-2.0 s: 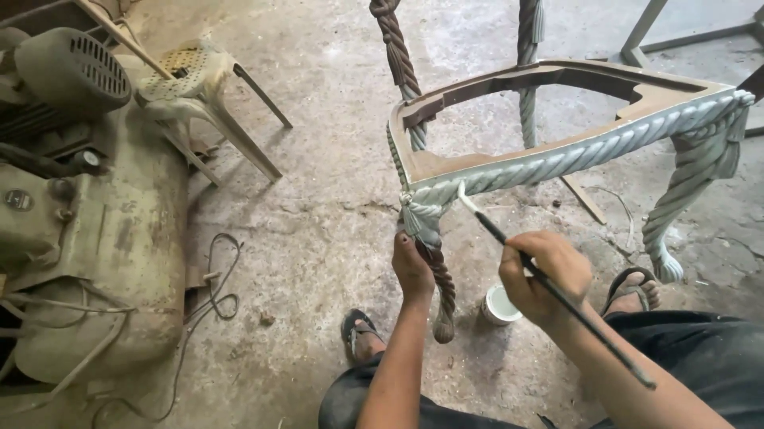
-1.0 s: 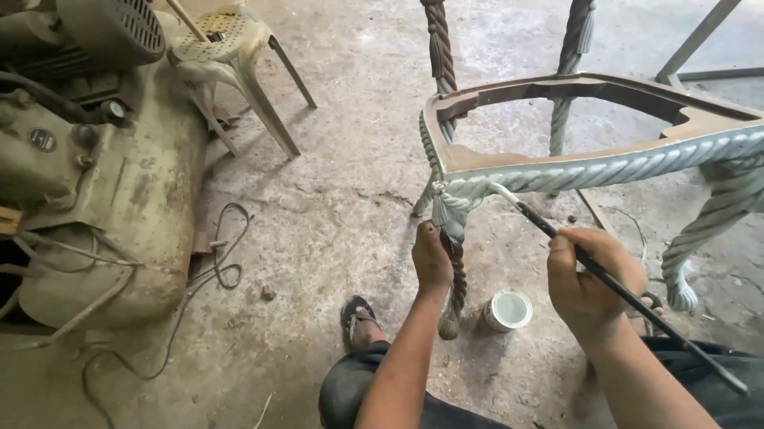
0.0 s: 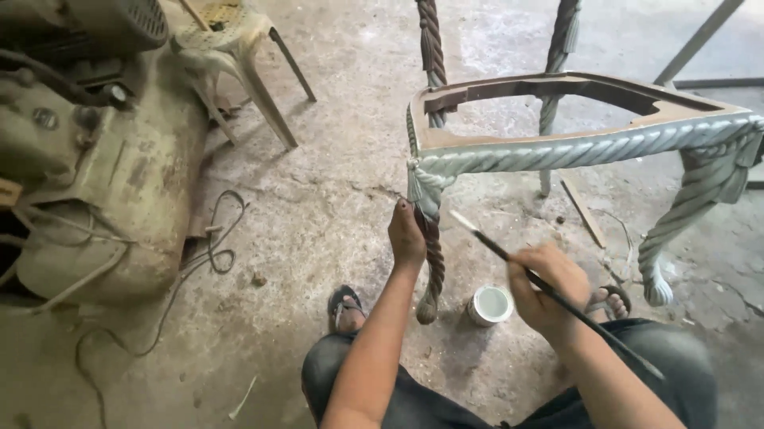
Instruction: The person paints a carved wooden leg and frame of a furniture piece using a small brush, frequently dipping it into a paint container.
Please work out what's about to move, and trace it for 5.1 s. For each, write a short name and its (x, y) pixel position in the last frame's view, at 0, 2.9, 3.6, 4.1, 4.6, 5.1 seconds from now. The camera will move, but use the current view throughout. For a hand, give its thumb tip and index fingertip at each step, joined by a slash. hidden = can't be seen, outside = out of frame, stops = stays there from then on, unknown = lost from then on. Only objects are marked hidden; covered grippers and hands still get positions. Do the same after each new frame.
long black-handled paintbrush: (554, 293) (583, 89) (576, 96) (571, 102) (571, 108) (611, 145)
rope-carved wooden chair frame: (573, 150) (556, 110) (556, 120) (558, 115) (558, 120) (561, 133)
left hand: (399, 204)/(415, 203) (539, 398)/(508, 408) unknown
right hand: (510, 257)/(507, 259) (559, 88)/(564, 97) (555, 102)/(561, 103) (550, 99)/(556, 97) (547, 105)/(555, 102) (594, 113)/(589, 99)

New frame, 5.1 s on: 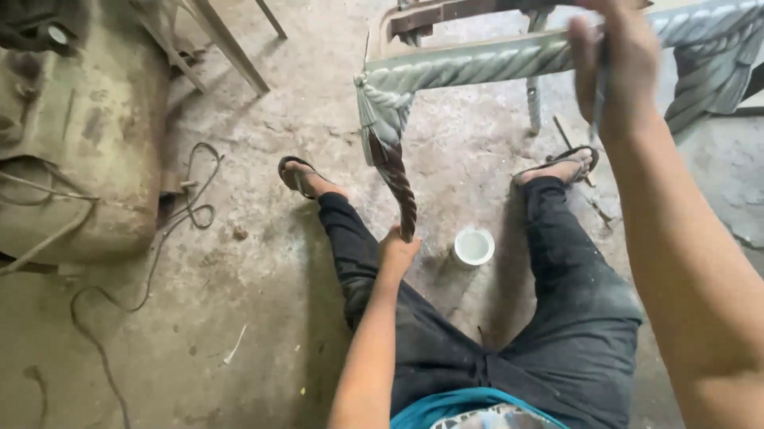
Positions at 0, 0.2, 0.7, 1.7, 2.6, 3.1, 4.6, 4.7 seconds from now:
long black-handled paintbrush: (603, 60) (608, 250) (508, 248) (527, 262) (507, 172) (495, 158) (496, 141) (498, 141)
rope-carved wooden chair frame: (549, 52) (547, 64) (507, 86) (494, 58) (512, 80) (479, 109) (465, 118) (466, 121)
left hand: (419, 237)/(409, 235) (425, 232)/(415, 244) (417, 228)/(413, 246) (393, 223)/(400, 245) stops
right hand: (584, 16)/outside (609, 250)/(583, 224) (499, 245)/(496, 242) (526, 257)/(521, 258) (518, 178)/(505, 164) (500, 160)/(484, 150) (498, 142)/(484, 137) (501, 143)/(486, 135)

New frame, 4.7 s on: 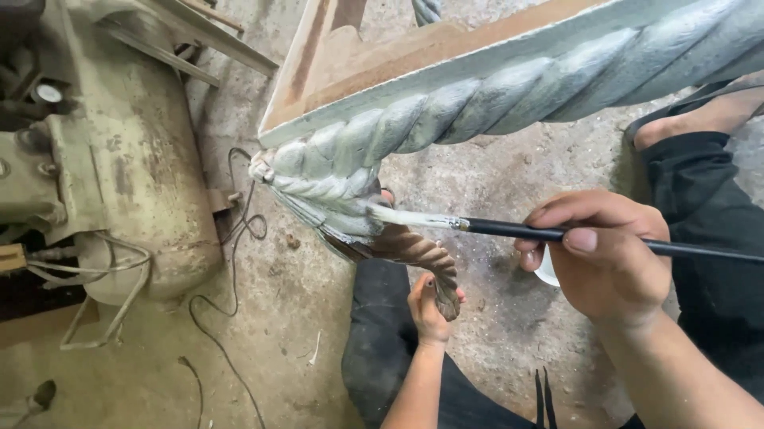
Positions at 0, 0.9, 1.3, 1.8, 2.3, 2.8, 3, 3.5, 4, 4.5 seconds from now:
long black-handled paintbrush: (566, 236) (561, 239) (567, 255) (541, 312) (423, 338) (405, 345) (425, 332) (479, 321) (598, 273) (585, 279)
rope-carved wooden chair frame: (525, 91) (519, 113) (517, 98) (529, 30) outside outside outside (557, 37) (560, 93) (562, 84)
right hand: (574, 241)/(542, 221) (565, 242)/(536, 228) (581, 264)/(552, 239) (551, 330)/(544, 295) (415, 345)/(421, 313) (396, 330)/(393, 317) (416, 344)/(424, 313) (469, 323)/(470, 294) (534, 255)/(517, 239) (560, 278)/(539, 249)

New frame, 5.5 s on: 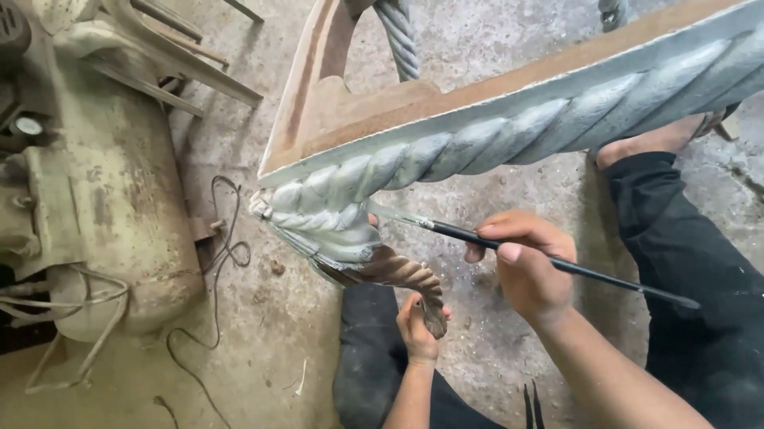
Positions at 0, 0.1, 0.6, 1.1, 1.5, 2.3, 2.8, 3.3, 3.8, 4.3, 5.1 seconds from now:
long black-handled paintbrush: (529, 256) (537, 257) (547, 250) (537, 250) (558, 270) (549, 381) (422, 413) (427, 409) (453, 394) (475, 425) (523, 382)
rope-carved wooden chair frame: (519, 131) (521, 133) (514, 134) (516, 108) (527, 74) (547, 37) (567, 26) (529, 12) (537, 24) (547, 24) (593, 16)
right hand: (502, 249)/(484, 235) (508, 251)/(492, 236) (519, 246)/(504, 232) (506, 243)/(487, 226) (530, 261)/(508, 240) (513, 357)/(509, 313) (396, 371)/(386, 354) (402, 396)/(412, 355) (428, 362)/(430, 348) (453, 387)/(445, 372) (463, 336)/(457, 312)

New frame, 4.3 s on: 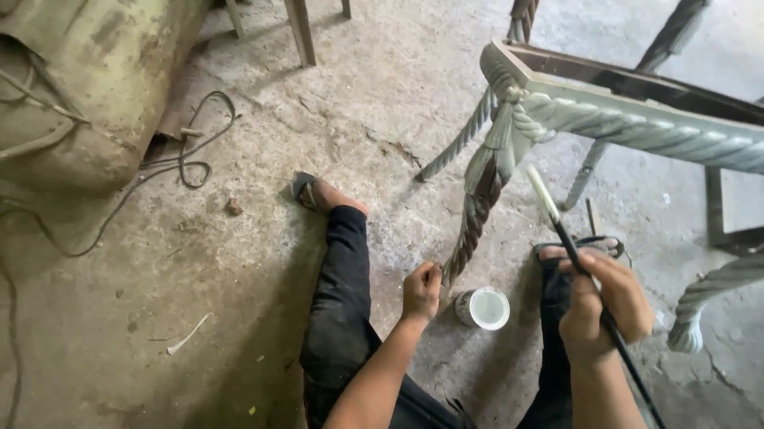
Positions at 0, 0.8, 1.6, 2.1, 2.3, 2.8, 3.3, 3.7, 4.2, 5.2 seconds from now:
long black-handled paintbrush: (594, 296) (604, 292) (615, 301) (598, 309) (574, 323) (502, 322) (539, 326) (566, 335) (637, 329) (599, 303)
rope-carved wooden chair frame: (639, 129) (629, 147) (615, 151) (615, 150) (572, 148) (475, 148) (478, 145) (627, 134) (640, 130) (626, 136)
right hand: (587, 269)/(582, 259) (577, 253)/(567, 242) (587, 257)/(573, 247) (571, 269)/(563, 260) (553, 304)/(555, 304) (494, 315)/(495, 313) (522, 313)/(518, 315) (557, 328)/(553, 324) (622, 305)/(623, 286) (582, 277)/(576, 263)

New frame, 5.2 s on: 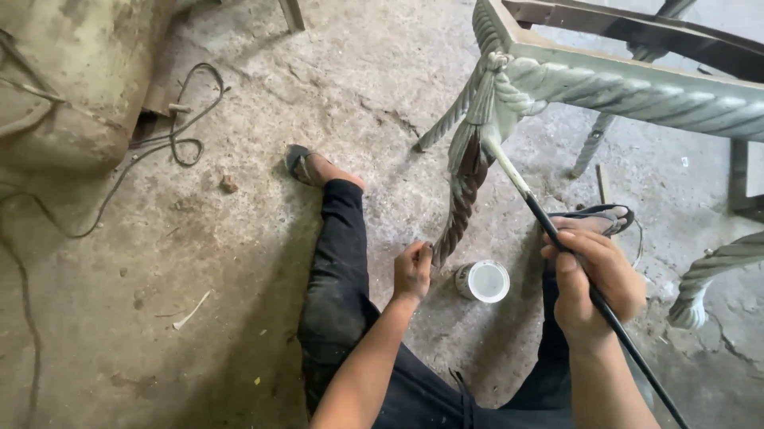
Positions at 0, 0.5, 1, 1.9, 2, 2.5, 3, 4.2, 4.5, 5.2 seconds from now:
long black-handled paintbrush: (583, 280) (573, 279) (566, 278) (561, 268) (565, 269) (583, 271) (630, 237) (622, 230) (669, 204) (593, 224)
rope-carved wooden chair frame: (633, 95) (627, 93) (608, 94) (564, 114) (559, 118) (549, 136) (562, 132) (550, 143) (551, 144) (540, 152)
right hand: (565, 253)/(562, 238) (556, 251)/(551, 239) (555, 261)/(553, 247) (554, 258)/(542, 249) (553, 258)/(541, 245) (564, 250)/(550, 245) (603, 216)/(586, 217) (591, 211)/(577, 208) (635, 182)/(616, 183) (561, 206)/(551, 203)

